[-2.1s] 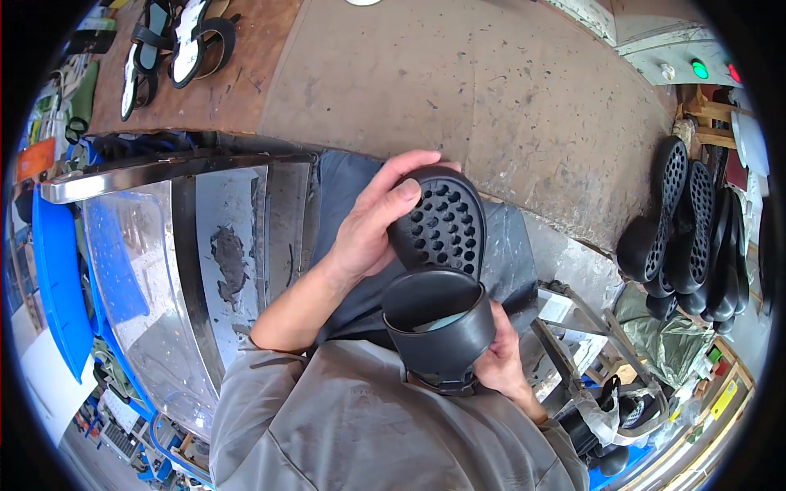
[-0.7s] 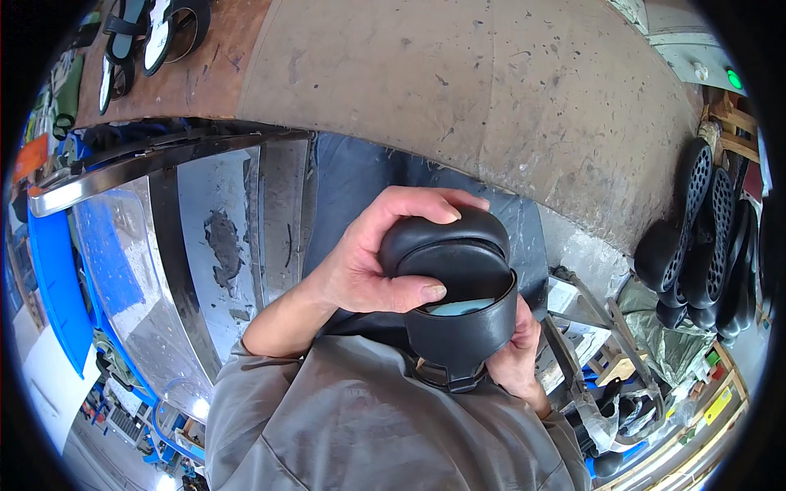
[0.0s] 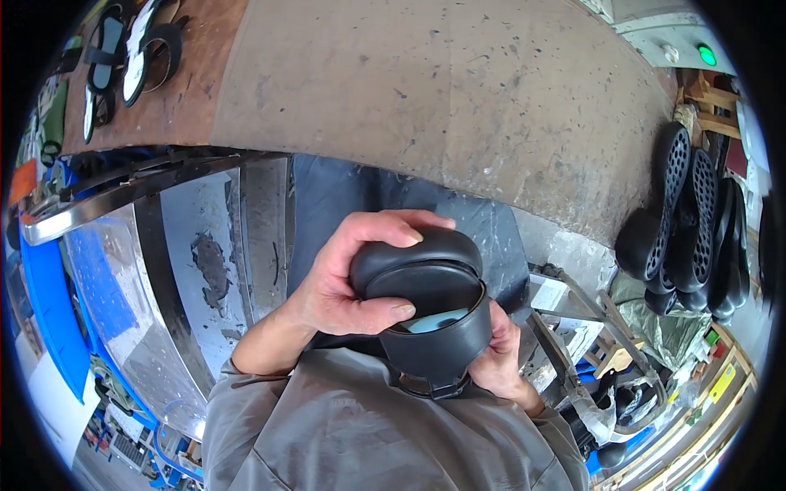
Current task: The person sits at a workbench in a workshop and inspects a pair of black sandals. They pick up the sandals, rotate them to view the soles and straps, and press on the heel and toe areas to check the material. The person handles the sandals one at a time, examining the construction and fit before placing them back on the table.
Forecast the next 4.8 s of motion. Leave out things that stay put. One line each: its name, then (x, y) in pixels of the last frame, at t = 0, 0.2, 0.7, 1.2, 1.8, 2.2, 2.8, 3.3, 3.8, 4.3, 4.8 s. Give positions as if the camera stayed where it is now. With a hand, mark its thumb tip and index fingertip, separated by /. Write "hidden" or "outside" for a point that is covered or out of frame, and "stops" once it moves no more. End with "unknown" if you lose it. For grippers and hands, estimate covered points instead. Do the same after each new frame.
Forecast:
black platform sole: (418, 252) (419, 262) (418, 268) (414, 266) (429, 290) (504, 285) (501, 304) (499, 303) (484, 335) (460, 388) (416, 393)
black strapped sandal upper with blue insole: (432, 322) (433, 327) (433, 330) (434, 338) (433, 351) (507, 346) (511, 356) (506, 359) (489, 389) (458, 436) (427, 439)
left hand: (407, 311)/(410, 237) (406, 320)/(409, 244) (418, 318)/(424, 242) (434, 312)/(439, 250) (434, 322)/(457, 286) (473, 384)/(506, 281) (491, 364)/(494, 314) (507, 359)/(492, 287) (482, 424)/(490, 337) outside/(420, 423) (354, 476)/(381, 425)
right hand: (455, 330)/(450, 306) (456, 332)/(449, 306) (456, 336)/(446, 305) (454, 337)/(445, 306) (441, 349)/(440, 323) (498, 338)/(501, 314) (504, 342)/(509, 308) (491, 346)/(499, 313) (476, 362)/(484, 342) (457, 391)/(471, 365) (429, 411)/(439, 392)

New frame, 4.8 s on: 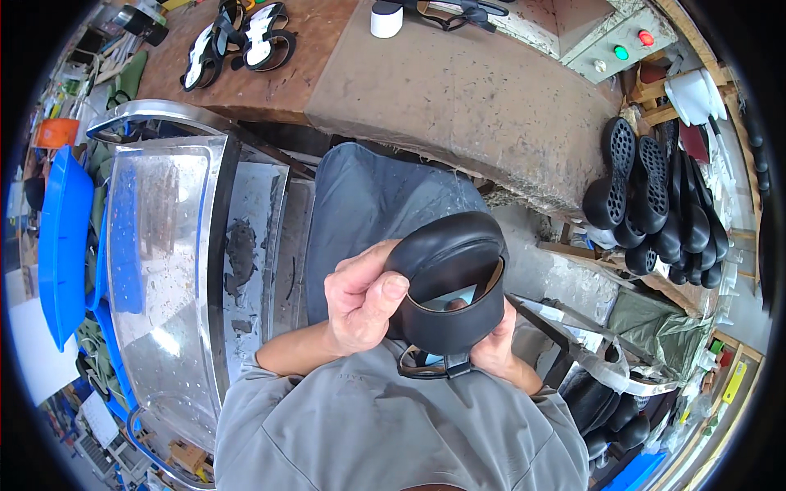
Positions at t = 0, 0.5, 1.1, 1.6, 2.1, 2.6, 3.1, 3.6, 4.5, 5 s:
black platform sole: (442, 243) (397, 277) (391, 246) (456, 200) (428, 254) (433, 247) (434, 256) (431, 262) (484, 264) (495, 237)
black strapped sandal upper with blue insole: (452, 307) (421, 335) (413, 316) (515, 260) (480, 287) (469, 278) (469, 285) (464, 292) (485, 345) (491, 321)
left hand: (395, 284)/(418, 252) (398, 328)/(396, 249) (365, 268)/(358, 209) (346, 194)/(424, 169) (379, 229)/(432, 208) (397, 239)/(440, 204) (411, 263)/(441, 211) (437, 310)/(420, 216) (468, 319)/(506, 204) (490, 279)/(487, 175)
right hand: (448, 317)/(458, 281) (425, 333)/(432, 300) (467, 337)/(443, 295) (509, 232)/(503, 208) (445, 309)/(498, 246) (438, 312)/(486, 248) (439, 323)/(487, 253) (435, 331)/(486, 259) (489, 337)/(527, 227) (513, 299)/(524, 210)

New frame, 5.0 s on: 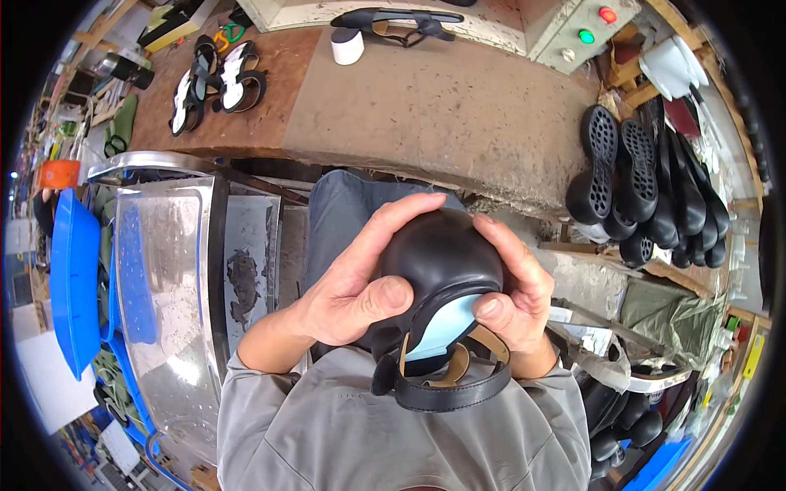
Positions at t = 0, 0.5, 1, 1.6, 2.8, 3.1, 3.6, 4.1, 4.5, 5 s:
black platform sole: (437, 255) (414, 254) (391, 264) (403, 250) (438, 262) (437, 259) (448, 251) (451, 257) (470, 274) (462, 289)
black strapped sandal upper with blue insole: (440, 338) (420, 325) (399, 333) (407, 325) (461, 310) (459, 308) (469, 308) (470, 326) (488, 343) (479, 353)
left hand: (414, 300)/(432, 193) (397, 310)/(392, 214) (385, 313)/(392, 217) (406, 306)/(411, 248) (425, 356)/(422, 322) (421, 348)/(413, 321) (434, 331)/(422, 323) (436, 342)/(415, 326) (446, 385)/(432, 328) (439, 388)/(430, 333)
right hand: (465, 314)/(472, 224) (437, 301)/(443, 229) (405, 305)/(408, 220) (412, 290)/(400, 232) (492, 232)/(459, 176) (488, 239)/(461, 180) (497, 251)/(486, 182) (491, 285)/(491, 193) (530, 259)/(500, 194) (530, 276)/(501, 187)

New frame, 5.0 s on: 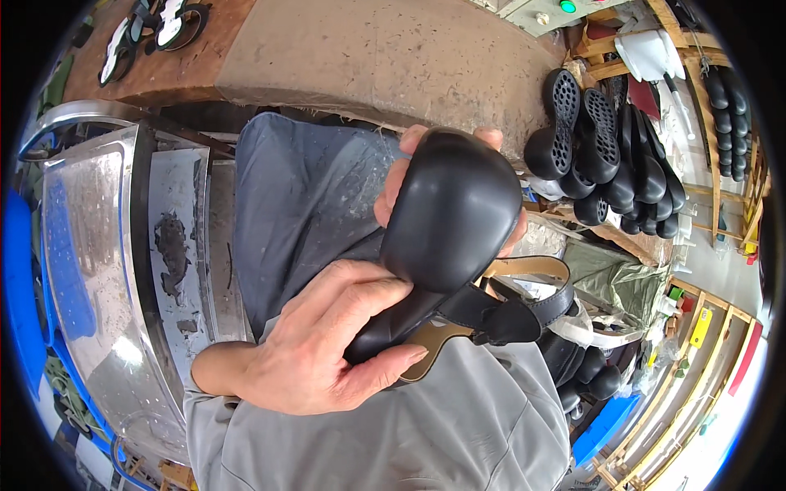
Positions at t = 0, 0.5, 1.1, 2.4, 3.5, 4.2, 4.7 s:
black platform sole: (442, 233) (405, 201) (364, 207) (394, 212) (409, 216) (404, 203) (408, 119)
black strapped sandal upper with blue insole: (467, 309) (433, 275) (296, 255) (317, 261) (320, 267) (315, 275) (359, 257)
left hand: (418, 354)/(407, 288) (400, 297)/(380, 254) (282, 267)/(308, 246) (315, 273)/(342, 249) (358, 348)/(367, 289) (346, 309)/(354, 262) (320, 277)/(346, 216)
right hand: (515, 222)/(488, 122) (481, 196)/(448, 117) (383, 266)/(357, 267) (380, 273)/(347, 165) (381, 363)/(312, 248) (377, 292)/(320, 181) (469, 254)/(333, 121)

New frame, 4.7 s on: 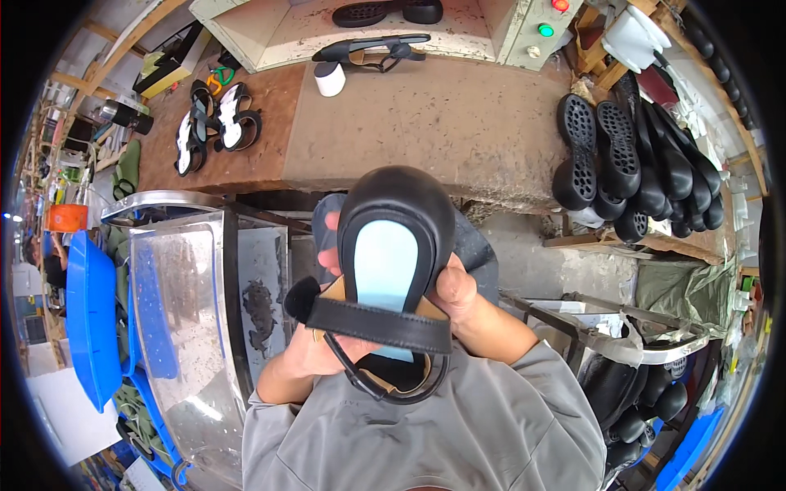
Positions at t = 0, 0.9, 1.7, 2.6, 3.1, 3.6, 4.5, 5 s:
black platform sole: (405, 203) (400, 280) (391, 276) (436, 181) (375, 310) (392, 286) (385, 266) (377, 282)
black strapped sandal upper with blue insole: (386, 301) (427, 331) (419, 343) (420, 239) (348, 332) (365, 328) (374, 325) (362, 326)
left hand: (363, 316)/(383, 275) (384, 306)/(387, 243) (388, 313)/(402, 241) (257, 230)/(340, 206) (310, 295)/(330, 230) (336, 290)/(341, 200) (370, 297)/(356, 228) (347, 294)/(338, 225)
right hand: (440, 288)/(358, 213) (424, 297)/(416, 189) (421, 328)/(381, 217) (431, 221)/(471, 139) (411, 359)/(395, 306) (427, 304)/(395, 288) (408, 283)/(407, 305) (392, 322)/(367, 286)

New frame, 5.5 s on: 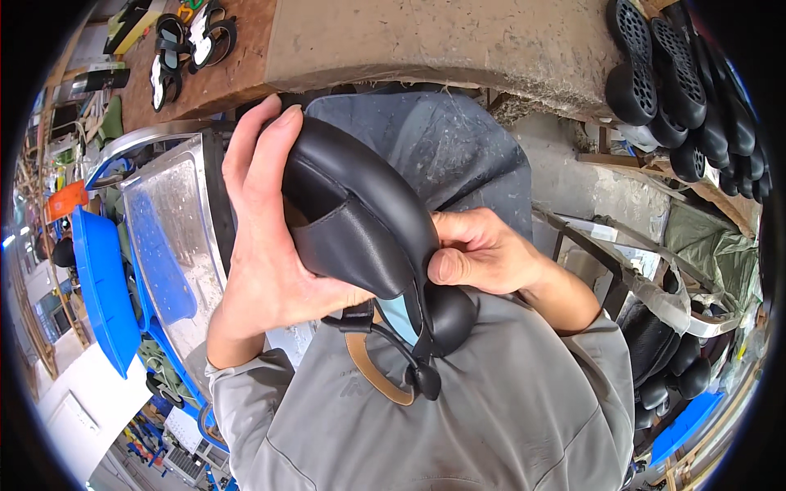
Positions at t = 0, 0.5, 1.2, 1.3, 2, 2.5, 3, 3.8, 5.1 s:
black platform sole: (395, 209) (396, 209) (388, 212) (390, 208) (410, 182) (413, 179) (426, 172) (405, 213) (376, 187)
black strapped sandal upper with blue insole: (362, 255) (363, 252) (358, 261) (359, 259) (400, 258) (395, 258) (382, 267) (344, 270) (443, 272)
left hand: (396, 277)/(289, 103) (398, 278)/(293, 114) (377, 246)/(287, 121) (380, 245)/(291, 122) (399, 283)/(345, 252) (391, 271)/(343, 243) (328, 161)/(311, 86) (249, 163)/(261, 94) (339, 204)/(459, 136)
right hand: (437, 274)/(377, 228) (413, 283)/(382, 228) (436, 247)/(378, 191) (430, 250)/(383, 193) (474, 214)/(361, 168) (467, 202)/(363, 194) (463, 163)/(389, 197) (418, 354)/(463, 323) (420, 226)/(363, 112)

